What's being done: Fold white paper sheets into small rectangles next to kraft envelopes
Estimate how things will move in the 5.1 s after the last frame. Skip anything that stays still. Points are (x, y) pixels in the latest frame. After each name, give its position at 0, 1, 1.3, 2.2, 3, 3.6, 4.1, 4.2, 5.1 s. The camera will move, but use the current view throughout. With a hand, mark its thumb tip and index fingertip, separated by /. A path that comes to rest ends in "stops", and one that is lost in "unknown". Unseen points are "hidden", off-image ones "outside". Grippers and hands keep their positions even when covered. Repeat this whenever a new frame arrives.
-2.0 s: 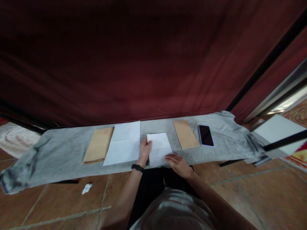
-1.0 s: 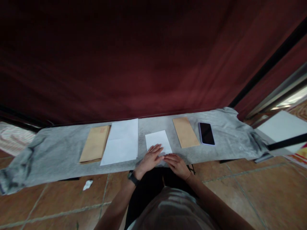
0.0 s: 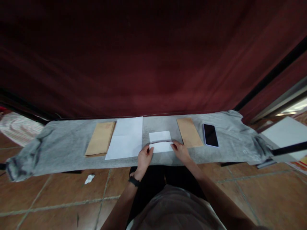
left hand: (152, 148)/(152, 149) (151, 137)/(149, 137) (151, 137)/(149, 137) (158, 139)/(157, 134) (158, 144)/(156, 136) (159, 143)/(156, 136) (168, 142)/(166, 135) (172, 143)/(170, 134) (156, 146)/(153, 138)

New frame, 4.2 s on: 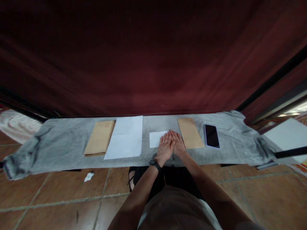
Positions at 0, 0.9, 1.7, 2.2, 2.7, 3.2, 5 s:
left hand: (172, 143)/(170, 135) (156, 147)/(153, 138) (162, 155)/(162, 147) (161, 154)/(162, 145) (164, 149)/(163, 141) (165, 141)/(163, 134) (155, 142)/(152, 133)
right hand: (170, 143)/(168, 134) (169, 140)/(169, 132) (159, 147)/(158, 139) (163, 148)/(163, 139) (168, 148)/(168, 139) (167, 148)/(167, 139) (163, 150)/(164, 142)

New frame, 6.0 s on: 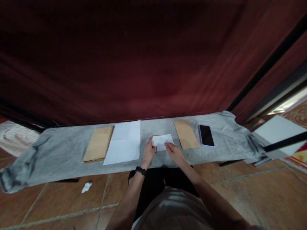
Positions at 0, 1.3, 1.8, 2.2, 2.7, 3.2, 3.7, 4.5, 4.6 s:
left hand: (153, 147)/(154, 137) (162, 145)/(160, 138) (158, 153)/(157, 144) (157, 154)/(157, 146) (158, 154)/(156, 145) (159, 153)/(157, 145) (166, 145)/(166, 139) (158, 151)/(156, 143) (160, 157)/(159, 147)
right hand: (165, 147)/(163, 145) (166, 150)/(164, 143) (166, 149)/(164, 143) (157, 147)/(156, 141) (165, 144)/(166, 137) (164, 156)/(163, 148) stops

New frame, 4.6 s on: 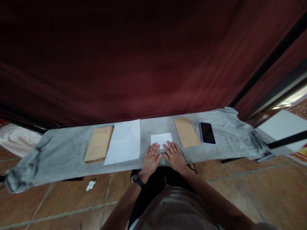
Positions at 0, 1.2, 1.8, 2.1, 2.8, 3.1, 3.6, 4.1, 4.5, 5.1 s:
left hand: (160, 155)/(159, 146) (161, 159)/(159, 148) (166, 156)/(165, 146) (163, 159)/(159, 149) (154, 151)/(160, 147) (157, 150)/(162, 147) (161, 147)/(158, 141) (150, 144)/(149, 134) (151, 143)/(152, 135) (163, 153)/(158, 143)
right hand: (164, 155)/(164, 145) (168, 144)/(166, 137) (167, 155)/(164, 147) (169, 156)/(167, 148) (169, 156)/(167, 148) (170, 152)/(167, 144) (170, 142)/(166, 143) (170, 146)/(172, 146) stops

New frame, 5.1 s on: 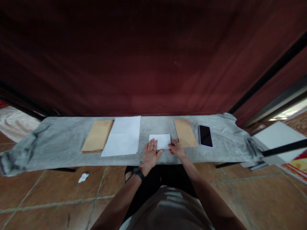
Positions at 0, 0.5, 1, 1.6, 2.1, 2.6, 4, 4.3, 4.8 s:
left hand: (160, 150)/(156, 141) (172, 145)/(171, 139) (163, 147)/(165, 138) (153, 144)/(151, 140) (153, 148)/(152, 141) (154, 149)/(157, 142) (156, 154)/(155, 144) (162, 151)/(161, 143) (166, 143)/(165, 136)
right hand: (168, 145)/(168, 143) (168, 144)/(169, 143) (167, 143)/(166, 141) (169, 143)/(168, 142) (169, 142)/(170, 136) (167, 145)/(166, 139) (163, 151)/(164, 142) (166, 152)/(166, 142) (166, 152)/(166, 143)

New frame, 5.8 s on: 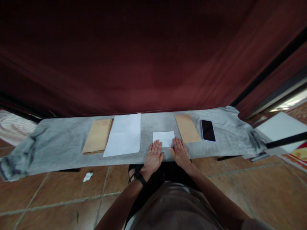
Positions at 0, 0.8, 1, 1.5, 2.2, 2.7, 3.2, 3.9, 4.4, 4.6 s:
left hand: (161, 154)/(161, 143) (162, 155)/(160, 147) (161, 155)/(161, 146) (165, 146)/(164, 138) (166, 153)/(166, 143) (165, 154)/(164, 145) (165, 153)/(165, 143) (165, 153)/(165, 143) (163, 151)/(162, 141) (164, 146)/(162, 137)
right hand: (170, 148)/(173, 139) (157, 143)/(155, 137) (164, 145)/(165, 137) (168, 146)/(169, 137) (169, 146)/(170, 137) (162, 148)/(162, 140) (168, 144)/(170, 136) (169, 130)/(168, 131) (166, 147)/(167, 139) (167, 148)/(169, 140)

